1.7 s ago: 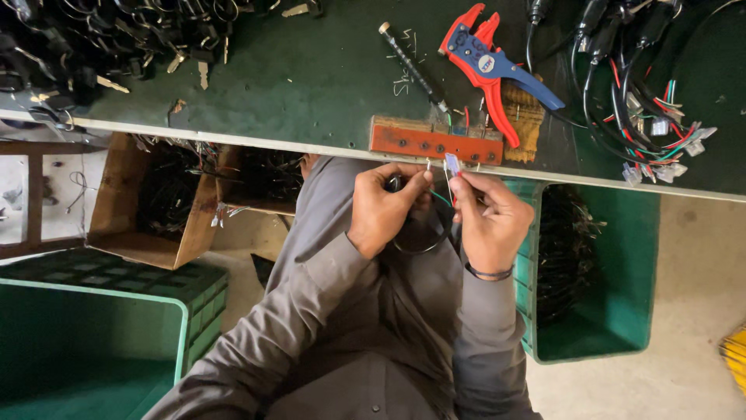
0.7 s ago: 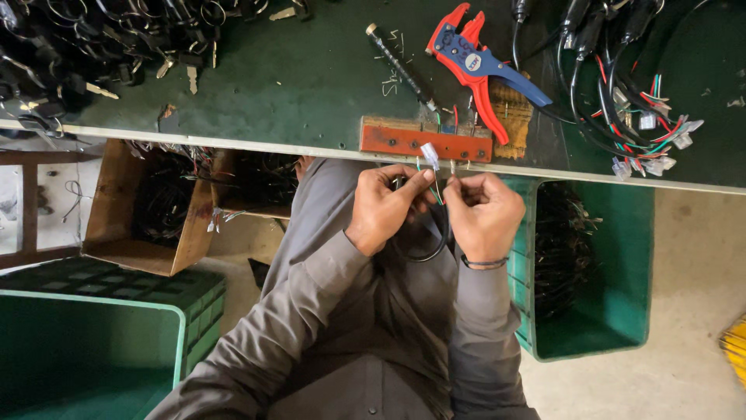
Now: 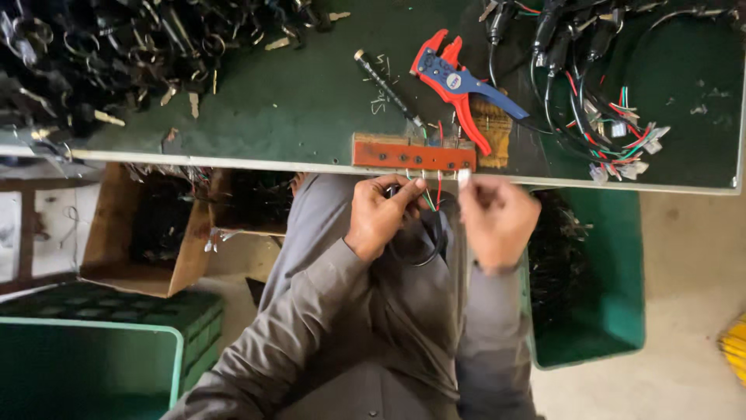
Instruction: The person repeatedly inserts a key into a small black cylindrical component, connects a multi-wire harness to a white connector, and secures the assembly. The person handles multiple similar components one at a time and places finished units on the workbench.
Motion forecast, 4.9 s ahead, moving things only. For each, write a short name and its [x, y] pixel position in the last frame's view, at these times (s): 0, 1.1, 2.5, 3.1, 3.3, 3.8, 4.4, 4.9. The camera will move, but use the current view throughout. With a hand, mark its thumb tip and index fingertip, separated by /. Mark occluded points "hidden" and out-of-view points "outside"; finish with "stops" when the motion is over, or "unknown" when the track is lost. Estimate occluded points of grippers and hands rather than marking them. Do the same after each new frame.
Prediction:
black ignition switch with wire harness: [396, 196] [394, 197] [428, 260] [422, 261] [427, 259] [420, 254] [422, 262] [421, 266]
black-headed keys on a ring: hidden hidden [456, 256] [450, 267] [457, 255] [535, 248] [457, 270] [459, 274]
left hand: [419, 182]/[420, 198] [420, 181]/[420, 198] [431, 279]/[443, 251] [427, 283]/[435, 266] [436, 282]/[445, 258] [437, 270]/[443, 249] [428, 274]/[443, 250] [438, 289]/[451, 261]
right hand: [458, 179]/[461, 179] [458, 185]/[456, 183] [454, 276]/[451, 271] [446, 286]/[459, 267] [451, 269]/[460, 251] [552, 240]/[529, 249] [447, 269]/[453, 259] [440, 191]/[430, 187]

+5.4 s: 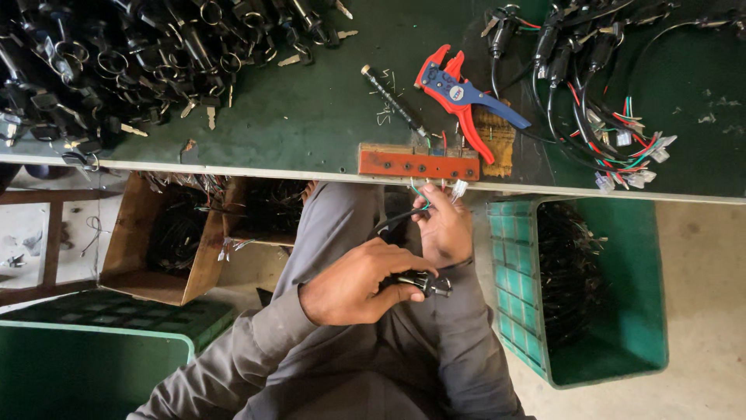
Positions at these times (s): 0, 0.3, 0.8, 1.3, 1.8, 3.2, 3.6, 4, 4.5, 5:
black ignition switch with wire harness: [410, 279] [411, 278] [414, 282] [413, 274] [426, 277] hidden hidden hidden hidden hidden
black ignition switch with wire harness: hidden hidden hidden hidden hidden hidden hidden [378, 251] [387, 256] [390, 282]
right hand: [432, 188]/[429, 186] [419, 186]/[415, 187] [420, 185]/[419, 189] [445, 292]/[448, 267] [446, 286]/[453, 291] [559, 218]/[559, 210] [407, 279]/[402, 274] [515, 258]/[481, 249] [431, 281]/[435, 252] [441, 260]/[441, 253]

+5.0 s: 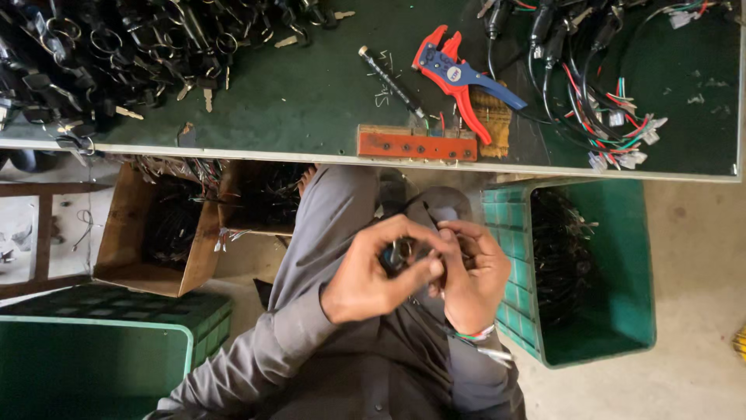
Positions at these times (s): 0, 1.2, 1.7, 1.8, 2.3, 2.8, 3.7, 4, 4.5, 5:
black ignition switch with wire harness: [396, 255] [384, 241] [376, 227] [375, 225] [381, 197] [380, 194] [382, 198] [377, 193] stops
left hand: [433, 267]/[439, 253] [420, 242]/[417, 235] [416, 225]/[413, 214] [415, 222]/[415, 215] [409, 191]/[410, 190] [405, 188]/[406, 185] [414, 195]/[415, 192] [405, 186]/[405, 183] [404, 178]/[403, 180] [404, 175]/[403, 178]
right hand: [445, 235]/[445, 228] [466, 238]/[443, 238] [434, 236]/[437, 232] [430, 237]/[433, 230] [431, 188]/[433, 190] [434, 183]/[431, 188] [428, 191]/[426, 193] [420, 184]/[423, 190] [426, 173]/[424, 174] [419, 182]/[425, 172]

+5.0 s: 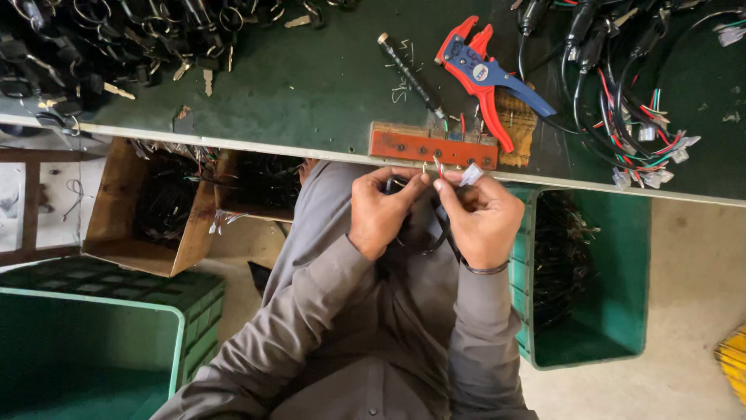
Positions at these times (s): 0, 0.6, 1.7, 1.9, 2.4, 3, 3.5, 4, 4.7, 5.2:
black ignition switch with wire harness: [395, 187] [407, 187] [408, 186] [458, 310] [448, 257] [450, 256] [466, 261] [450, 246] [452, 260] [462, 262]
black-headed keys on a ring: hidden hidden hidden hidden [471, 262] [475, 267] [528, 276] [523, 286] [503, 277] [482, 282]
left hand: [427, 175]/[424, 177] [441, 178]/[441, 188] [438, 180]/[423, 173] [472, 325]/[510, 271] [450, 279]/[461, 244] [458, 276]/[472, 252] [465, 281]/[486, 252] [455, 265]/[478, 235] [451, 278]/[479, 250] [459, 280]/[485, 247]
right hand: [443, 185]/[450, 174] [465, 182]/[470, 188] [443, 183]/[436, 185] [449, 182]/[438, 186] [462, 277]/[455, 271] [468, 282]/[487, 248] [536, 272]/[531, 272] [515, 269]/[547, 249] [474, 264]/[491, 258] [486, 251]/[477, 282]

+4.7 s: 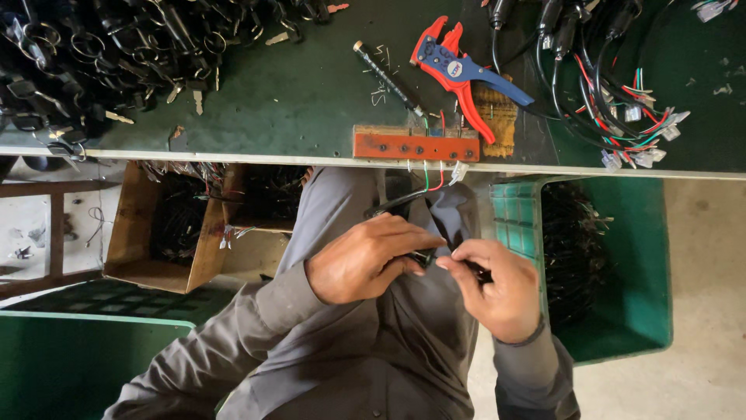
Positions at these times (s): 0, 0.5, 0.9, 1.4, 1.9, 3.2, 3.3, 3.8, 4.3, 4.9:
black ignition switch with wire harness: [417, 255] [432, 257] [445, 265] [609, 244] hidden hidden hidden hidden hidden hidden
black ignition switch with wire harness: hidden hidden hidden hidden hidden [366, 232] [365, 229] [370, 231] [372, 234] [383, 238]
black-headed keys on a ring: [473, 270] [458, 277] [466, 283] hidden hidden hidden hidden hidden hidden hidden
left hand: [418, 274]/[442, 243] [426, 274]/[445, 239] [412, 271]/[449, 239] [344, 130]/[339, 104] [270, 23]/outside [403, 232]/[399, 221] [401, 233]/[399, 222] [402, 233]/[399, 210] [408, 238]/[408, 225] [407, 249]/[412, 233]
right hand: [445, 259]/[460, 251] [457, 245]/[453, 278] [472, 251]/[462, 292] [632, 261]/[603, 253] [515, 194]/[509, 186] [420, 256]/[427, 242] [422, 252]/[429, 243] [421, 249]/[427, 242] [431, 251]/[434, 243] [433, 251]/[431, 243]

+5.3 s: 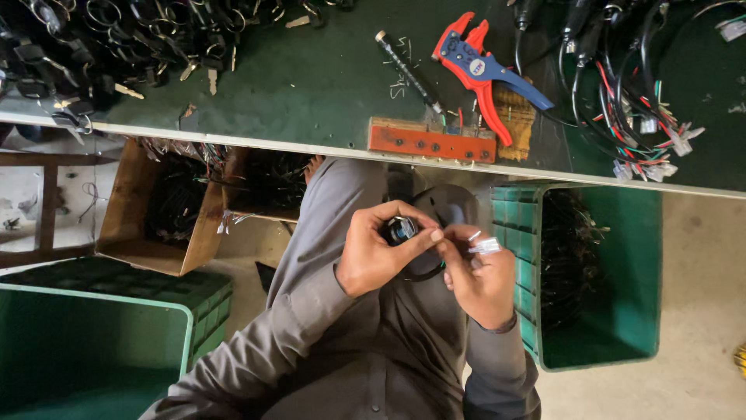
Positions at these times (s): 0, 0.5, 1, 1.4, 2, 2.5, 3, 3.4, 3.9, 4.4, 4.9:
black ignition switch with wire harness: [400, 230] [396, 196] [399, 183] stops
left hand: [435, 234]/[432, 230] [426, 199]/[428, 194] [428, 180]/[428, 173] [425, 171]/[424, 172] [432, 170]/[428, 172] [425, 173]/[424, 172] [432, 173]/[437, 184] [433, 173]/[434, 185] [435, 171]/[435, 185] [435, 169]/[435, 182] [432, 173]/[428, 182]
right hand: [444, 242]/[441, 237] [445, 198]/[445, 200] [444, 181]/[446, 180] [440, 170]/[444, 174] [464, 175]/[481, 171] [468, 174]/[478, 171] [463, 172]/[469, 170] [460, 176]/[466, 179] [460, 172]/[463, 174] [468, 167]/[459, 187] [448, 184]/[437, 192]

